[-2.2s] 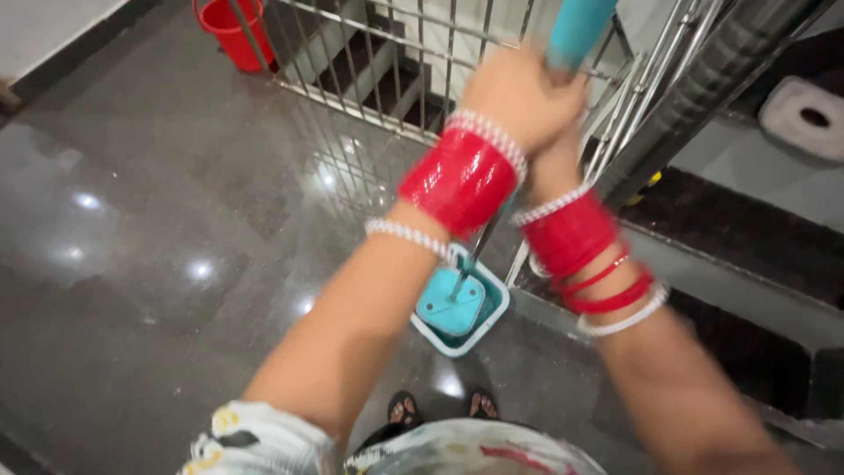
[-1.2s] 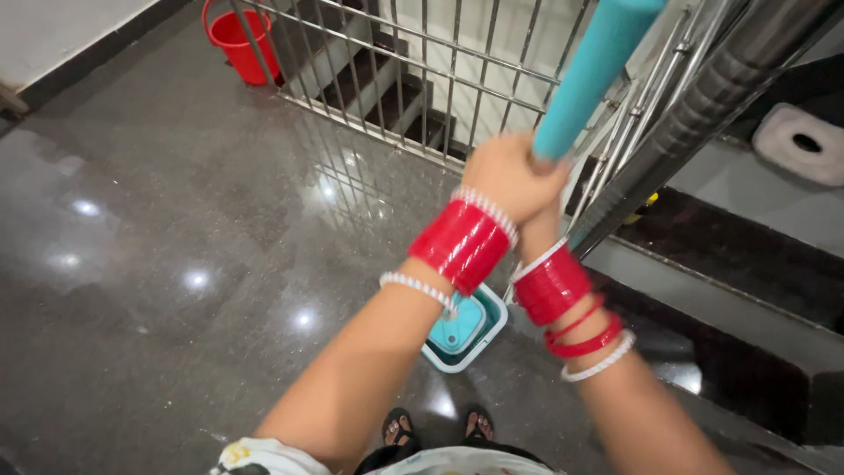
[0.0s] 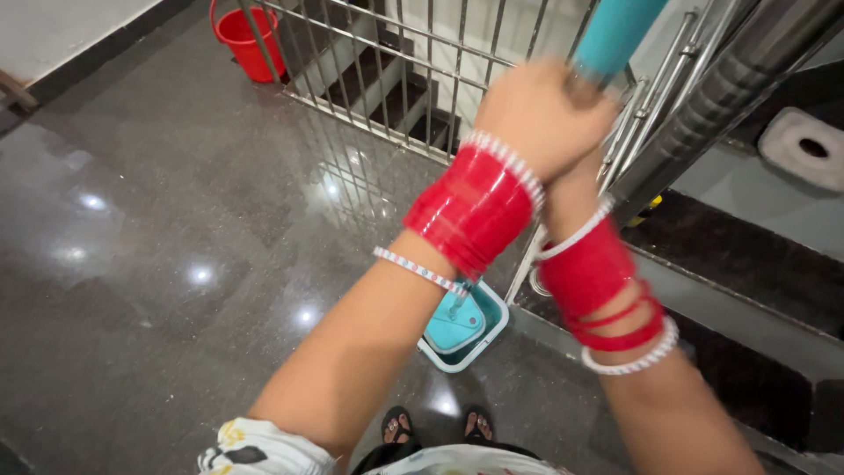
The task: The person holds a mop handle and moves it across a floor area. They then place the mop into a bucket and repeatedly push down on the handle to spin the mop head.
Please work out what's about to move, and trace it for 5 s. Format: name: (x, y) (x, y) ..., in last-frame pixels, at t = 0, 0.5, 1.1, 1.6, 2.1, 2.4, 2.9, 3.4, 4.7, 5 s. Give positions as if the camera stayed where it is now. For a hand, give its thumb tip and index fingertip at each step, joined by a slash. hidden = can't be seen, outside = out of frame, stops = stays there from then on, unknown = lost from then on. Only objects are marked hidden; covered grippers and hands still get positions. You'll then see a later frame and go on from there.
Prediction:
turquoise spin mop with steel handle: (522, 205) (515, 225) (515, 202) (508, 237) (521, 205) (526, 204) (523, 250) (508, 192) (529, 225) (524, 242)
left hand: (613, 96)/(573, 95) (566, 169)/(548, 160) (595, 100)/(563, 106) (537, 220)/(522, 203) (631, 73)/(590, 76) (622, 88)/(589, 97) (546, 254)/(535, 240) (619, 55)/(580, 49) (602, 152)/(566, 166) (550, 237)/(542, 230)
right hand: (546, 111)/(536, 103) (506, 195)/(515, 177) (537, 116)/(534, 92) (489, 225)/(492, 214) (555, 102)/(552, 80) (551, 105)/(546, 87) (508, 239)/(508, 227) (528, 72)/(531, 59) (542, 171)/(538, 154) (523, 221)/(530, 205)

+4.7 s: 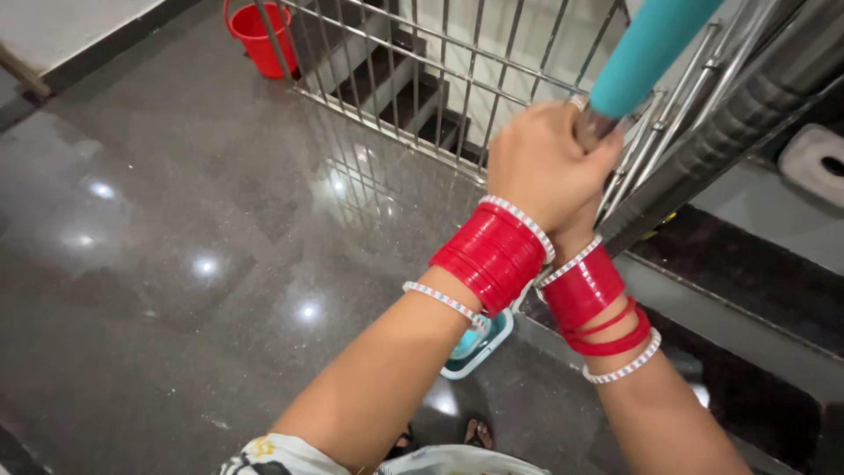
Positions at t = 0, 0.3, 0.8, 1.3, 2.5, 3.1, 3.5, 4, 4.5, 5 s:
turquoise spin mop with steel handle: (541, 214) (532, 234) (542, 192) (512, 241) (507, 195) (506, 186) (491, 214) (501, 242) (515, 242) (502, 232)
left hand: (619, 134)/(580, 150) (561, 226)/(552, 220) (666, 35)/(626, 24) (540, 230)/(533, 219) (582, 101)/(557, 88) (558, 107)/(530, 98) (532, 175)/(523, 160) (529, 234)/(525, 218) (539, 241)/(528, 219) (537, 215)/(523, 202)
right hand: (552, 160)/(548, 144) (530, 215)/(536, 199) (624, 38)/(602, 19) (502, 223)/(505, 208) (525, 135)/(510, 120) (512, 123)/(509, 103) (482, 191)/(484, 171) (478, 226)/(475, 203) (474, 255)/(482, 228) (484, 232)/(480, 212)

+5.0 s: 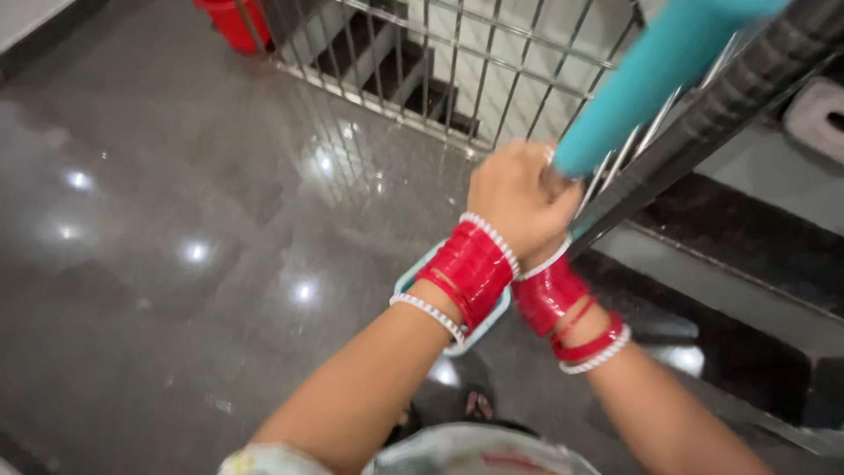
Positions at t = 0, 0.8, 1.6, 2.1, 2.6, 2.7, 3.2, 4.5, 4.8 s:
turquoise spin mop with steel handle: (533, 201) (528, 221) (552, 167) (551, 178) (547, 175) (564, 169) (536, 177) (541, 169) (527, 209)
left hand: (579, 182)/(563, 167) (567, 213)/(557, 195) (586, 95)/(564, 83) (595, 122)/(567, 99) (589, 109)/(563, 95) (601, 77)/(573, 61) (577, 108)/(551, 92) (603, 71)/(581, 55) (559, 200)/(546, 184)
right hand: (510, 200)/(506, 178) (504, 209)/(515, 184) (574, 79)/(530, 91) (569, 60)/(537, 69) (570, 64)/(551, 54) (584, 60)/(549, 56) (532, 82)/(537, 44) (572, 44)/(550, 44) (502, 197)/(505, 173)

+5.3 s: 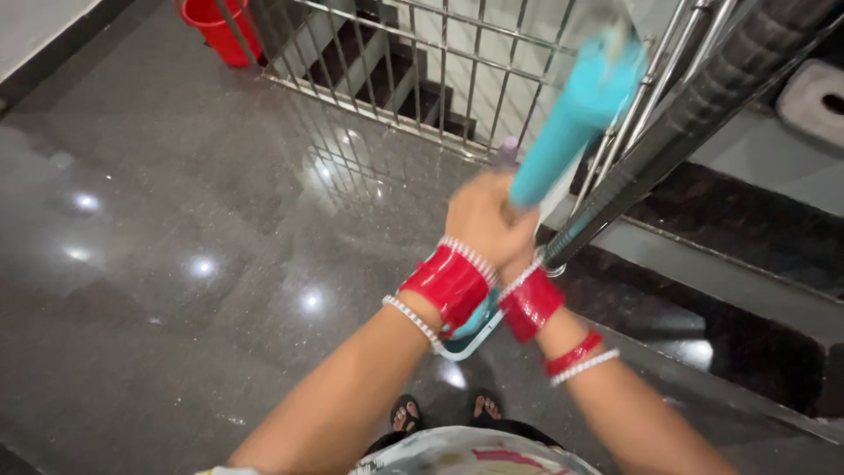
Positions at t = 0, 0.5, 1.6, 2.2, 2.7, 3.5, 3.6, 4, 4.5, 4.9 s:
turquoise spin mop with steel handle: (512, 214) (507, 192) (519, 174) (555, 179) (529, 176) (529, 180) (527, 201) (528, 166) (519, 182) (526, 225)
left hand: (552, 195)/(544, 178) (567, 108)/(545, 113) (600, 72)/(563, 79) (684, 51)/(641, 50) (626, 91)/(580, 80) (634, 67)/(595, 72) (577, 160)/(554, 153) (593, 46)/(558, 46) (587, 129)/(552, 125) (564, 204)/(544, 194)
right hand: (507, 195)/(492, 178) (503, 142)/(498, 127) (554, 100)/(528, 96) (567, 130)/(547, 117) (561, 118)/(549, 103) (550, 113)/(530, 102) (521, 176)/(510, 161) (529, 63)/(527, 42) (530, 126)/(529, 109) (501, 206)/(504, 191)

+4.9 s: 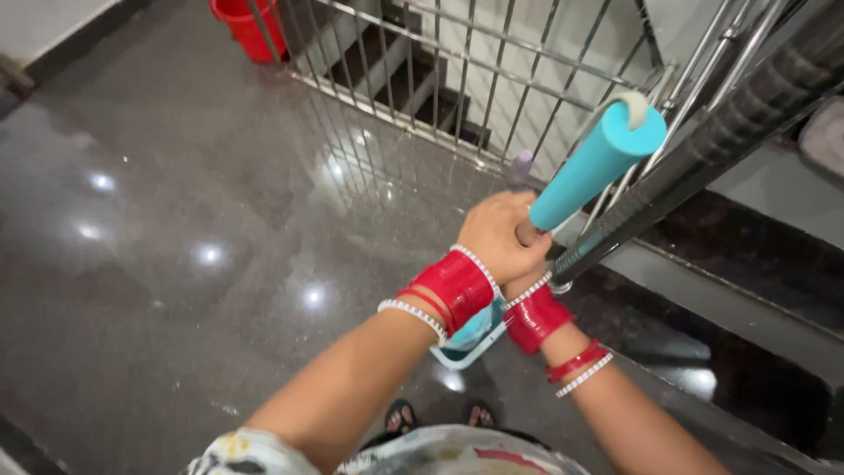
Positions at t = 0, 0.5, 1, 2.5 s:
turquoise spin mop with steel handle: (525, 235) (516, 213) (547, 191) (515, 213)
left hand: (563, 214)/(544, 204) (567, 176)/(550, 160) (607, 104)/(583, 91) (595, 130)/(557, 115)
right hand: (501, 217)/(504, 202) (509, 198)/(499, 182) (584, 112)/(560, 100) (523, 165)/(513, 148)

